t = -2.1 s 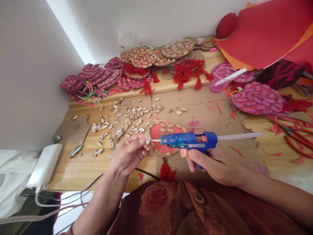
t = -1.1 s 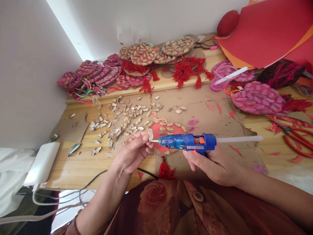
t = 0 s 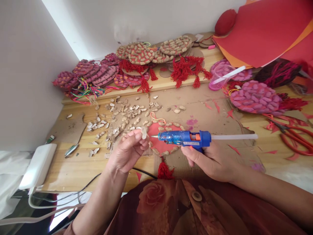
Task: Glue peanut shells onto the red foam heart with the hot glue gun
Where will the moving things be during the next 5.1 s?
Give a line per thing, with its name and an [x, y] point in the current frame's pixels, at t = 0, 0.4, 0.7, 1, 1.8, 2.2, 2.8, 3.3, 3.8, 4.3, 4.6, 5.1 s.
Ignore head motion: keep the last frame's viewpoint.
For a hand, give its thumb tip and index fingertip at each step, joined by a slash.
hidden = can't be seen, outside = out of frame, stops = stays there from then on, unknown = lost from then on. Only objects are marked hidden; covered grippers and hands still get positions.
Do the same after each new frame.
blue hot glue gun: [186, 138] [189, 124] [188, 125] [187, 125] [187, 125] [187, 124] [187, 124] [187, 123] [187, 123] [191, 120] [186, 126] [183, 127]
peanut shell half: [144, 133] [162, 138] [163, 137] [163, 136] [163, 136] [164, 138] [163, 138] [165, 137] [164, 138] [163, 139] hidden hidden
left hand: [142, 133]/[140, 141] [158, 140]/[159, 140] [160, 139]/[164, 140] [160, 138]/[163, 140] [162, 139]/[166, 138] [162, 139]/[167, 139] [158, 139]/[162, 137] [160, 142]/[164, 140] [161, 143]/[163, 142] [158, 143]/[163, 141] [162, 142]/[167, 139] [162, 144]/[167, 141]
right hand: [183, 147]/[191, 160] [186, 131]/[187, 140] [185, 132]/[188, 141] [184, 131]/[188, 141] [184, 132]/[185, 139] [184, 131]/[183, 138] [183, 132]/[182, 137] [184, 130]/[182, 136] [184, 130]/[179, 133] [188, 128]/[184, 135] [184, 134]/[175, 134] [181, 135]/[171, 132]

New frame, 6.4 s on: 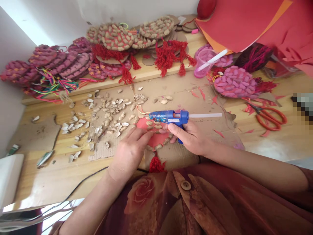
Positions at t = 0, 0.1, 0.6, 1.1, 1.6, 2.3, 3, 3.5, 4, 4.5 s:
blue hot glue gun: [170, 117] [171, 116] [173, 113] [170, 117] [168, 118] [173, 114] [173, 116] [175, 116] [171, 117] [176, 111]
left hand: [147, 138]/[154, 132] [141, 137]/[149, 131] [143, 142]/[147, 137] [151, 140]/[155, 132] [149, 139]/[155, 133] [157, 132]/[161, 131] [158, 134]/[160, 130] [142, 141]/[151, 133] [148, 144]/[150, 137] [100, 133]/[104, 126]
right hand: [168, 126]/[160, 126] [169, 124]/[161, 126] [171, 120]/[166, 126] [168, 127]/[159, 124] [166, 128]/[155, 122] [171, 123]/[165, 124] [168, 123]/[163, 123] [171, 123]/[166, 126] [168, 124]/[165, 127] [171, 117]/[169, 123]

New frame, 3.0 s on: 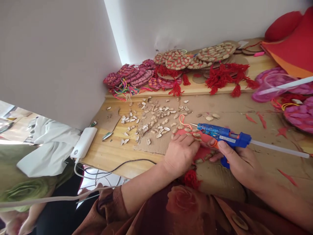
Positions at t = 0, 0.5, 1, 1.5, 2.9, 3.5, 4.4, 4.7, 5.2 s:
blue hot glue gun: [224, 136] [228, 136] [222, 136] [230, 131] [227, 131] [227, 129] [227, 130] [231, 129] [243, 135]
left hand: [198, 148]/[199, 146] [184, 150]/[193, 145] [188, 154]/[190, 149] [148, 130]/[152, 126] [160, 136]/[162, 135] [168, 125]/[169, 126] [166, 142]/[166, 143] [168, 142]/[166, 144] [167, 144]/[163, 143]
right hand: [217, 141]/[209, 139] [223, 142]/[212, 143] [217, 142]/[210, 144] [225, 136]/[217, 142] [226, 134]/[214, 143] [226, 134]/[216, 143] [226, 133]/[217, 142] [231, 132]/[220, 142] [243, 143]/[227, 153]

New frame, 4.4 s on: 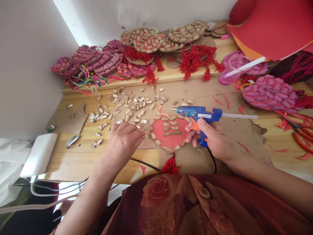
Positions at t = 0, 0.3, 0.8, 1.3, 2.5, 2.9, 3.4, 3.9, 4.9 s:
blue hot glue gun: [199, 114] [202, 112] [212, 118] [207, 138] [203, 137] [203, 136] [202, 136] [202, 135] [202, 141]
peanut shell half: hidden hidden [145, 135] [158, 137] [160, 138] [158, 137] [158, 136] [154, 131] [156, 129]
left hand: [144, 136]/[143, 137] [146, 135]/[144, 138] [143, 138]/[140, 137] [157, 139]/[155, 142] [160, 138]/[157, 141] [159, 138]/[157, 142] [159, 137]/[156, 141] [154, 133]/[152, 138] [156, 131]/[155, 134]
right hand: [198, 118]/[191, 128] [201, 116]/[193, 127] [211, 126]/[198, 138] [208, 150]/[200, 163] [203, 148]/[202, 163] [202, 146]/[203, 162] [200, 148]/[203, 162] [201, 147]/[202, 162] [200, 150]/[204, 165]

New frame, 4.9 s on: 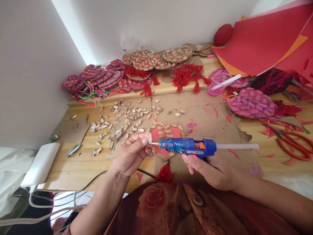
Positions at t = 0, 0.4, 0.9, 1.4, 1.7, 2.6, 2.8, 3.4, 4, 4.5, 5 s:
blue hot glue gun: [189, 147] [188, 146] [188, 143] [194, 124] [193, 124] [192, 124] [191, 124] [191, 125] [189, 127] [188, 128] [187, 128]
peanut shell half: [149, 137] [148, 137] [146, 135] [170, 144] hidden hidden hidden hidden hidden hidden hidden
left hand: [149, 139]/[149, 142] [147, 139]/[148, 142] [146, 138]/[145, 142] [168, 146]/[169, 146] [171, 145]/[171, 147] [170, 144]/[169, 147] [171, 145]/[170, 147] [166, 145]/[166, 146] [168, 144]/[170, 143] [168, 145]/[172, 143] [168, 145]/[169, 146]
right hand: [186, 155]/[192, 170] [186, 156]/[193, 170] [185, 151]/[190, 163] [191, 129]/[188, 137] [190, 129]/[187, 139] [189, 130]/[185, 138] [189, 130]/[186, 139] [189, 131]/[188, 142] [187, 133]/[181, 140] [185, 134]/[185, 144] [184, 135]/[183, 143]

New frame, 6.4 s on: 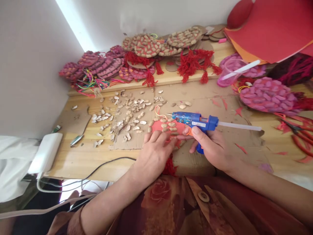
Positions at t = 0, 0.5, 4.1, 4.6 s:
blue hot glue gun: [196, 121] [193, 121] [191, 117] [190, 113]
right hand: [190, 128]/[184, 131] [188, 128]/[183, 129] [185, 129]/[184, 133] [184, 122]/[185, 129]

